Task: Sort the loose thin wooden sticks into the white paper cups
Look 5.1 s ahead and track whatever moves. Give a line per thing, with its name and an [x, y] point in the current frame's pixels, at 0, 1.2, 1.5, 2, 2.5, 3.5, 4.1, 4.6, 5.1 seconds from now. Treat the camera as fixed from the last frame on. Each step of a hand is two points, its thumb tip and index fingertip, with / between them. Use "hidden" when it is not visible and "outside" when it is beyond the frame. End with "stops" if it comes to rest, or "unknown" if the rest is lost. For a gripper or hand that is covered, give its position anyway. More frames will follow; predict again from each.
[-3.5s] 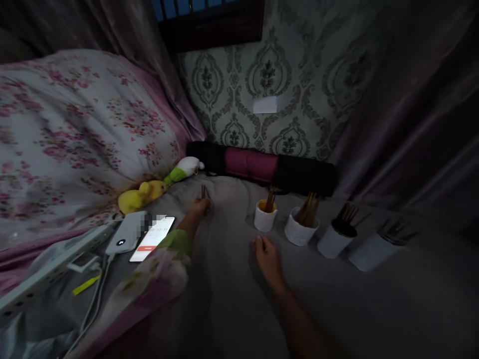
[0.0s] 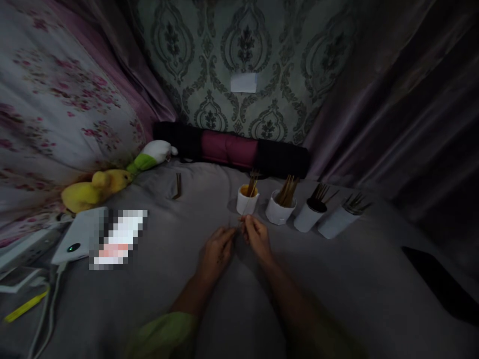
thin golden wooden stick: [242, 220] [250, 213] [250, 212] [252, 210] [252, 212] [256, 205] [269, 170] [261, 179] [256, 187]
left hand: [233, 239]/[242, 231] [240, 242]/[240, 233] [240, 240]/[241, 233] [243, 242]/[243, 234] [242, 243]/[242, 235] [236, 235]/[238, 233] [227, 228]/[231, 227] stops
right hand: [248, 216]/[240, 223] [245, 218]/[241, 223] [246, 218]/[242, 223] [246, 218]/[243, 224] [253, 205]/[249, 210] [273, 172]/[270, 182] [288, 141]/[284, 150] [272, 154]/[269, 160] [265, 168]/[260, 173]

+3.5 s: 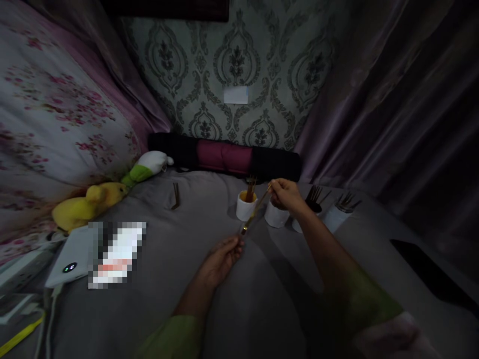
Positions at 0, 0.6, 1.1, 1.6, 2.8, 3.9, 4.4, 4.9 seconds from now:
thin golden wooden stick: [256, 209] [266, 175] [259, 184] [254, 193] [252, 192] hidden hidden hidden
left hand: [238, 240]/[240, 239] [229, 234]/[233, 232] stops
right hand: [270, 177]/[268, 187] [282, 148]/[279, 157] [268, 161]/[265, 166] [262, 174]/[257, 179] [256, 183]/[254, 185] [264, 184]/[260, 185] [256, 199]/[250, 204] [246, 217]/[239, 223]

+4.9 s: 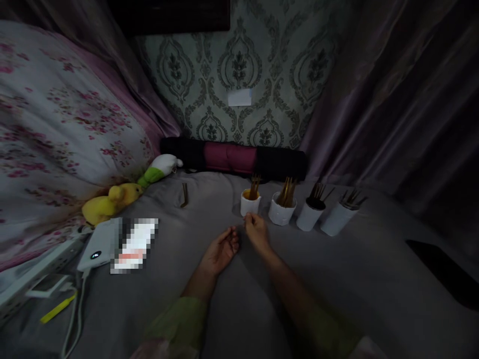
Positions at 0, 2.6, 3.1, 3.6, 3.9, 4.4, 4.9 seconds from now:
left hand: [232, 230]/[235, 229] [185, 198]/[182, 202] [187, 202]/[184, 203] stops
right hand: [249, 214]/[242, 220] [245, 223]/[243, 234] stops

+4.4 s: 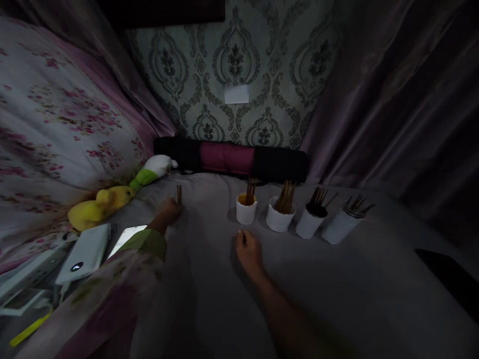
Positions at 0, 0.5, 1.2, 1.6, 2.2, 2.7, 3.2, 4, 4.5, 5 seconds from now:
thin golden wooden stick: hidden hidden hidden hidden [183, 196] [187, 201] [196, 208] [214, 218] [220, 216] [225, 214]

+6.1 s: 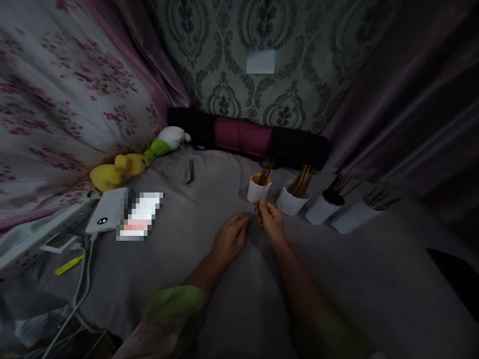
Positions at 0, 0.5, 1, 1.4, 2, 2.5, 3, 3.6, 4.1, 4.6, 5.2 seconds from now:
thin golden wooden stick: [260, 203] [259, 203] [258, 202] [259, 203] [260, 203] [262, 204] [264, 200] [266, 201] [276, 184] [281, 164] [267, 168]
right hand: [262, 199]/[253, 204] [256, 203]/[252, 204] [256, 203]/[251, 205] [258, 203]/[253, 205] [260, 205]/[255, 206] [261, 202]/[257, 204] [273, 183]/[267, 190] [281, 171]/[279, 179] [303, 150]/[299, 161] [309, 133]/[301, 141] [276, 143]/[271, 149]

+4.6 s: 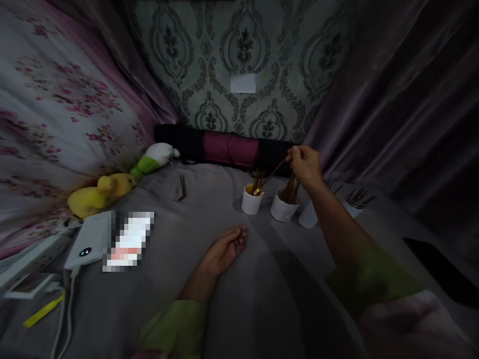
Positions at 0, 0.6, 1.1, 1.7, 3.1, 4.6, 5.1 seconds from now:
thin golden wooden stick: [272, 174] [259, 179] [255, 185] [255, 184] hidden hidden hidden
right hand: [293, 146]/[287, 153] [265, 155]/[261, 161] [255, 163]/[252, 169] [255, 167]/[252, 171] [260, 164]/[258, 164] [264, 201]/[259, 212] [259, 213]/[252, 221]

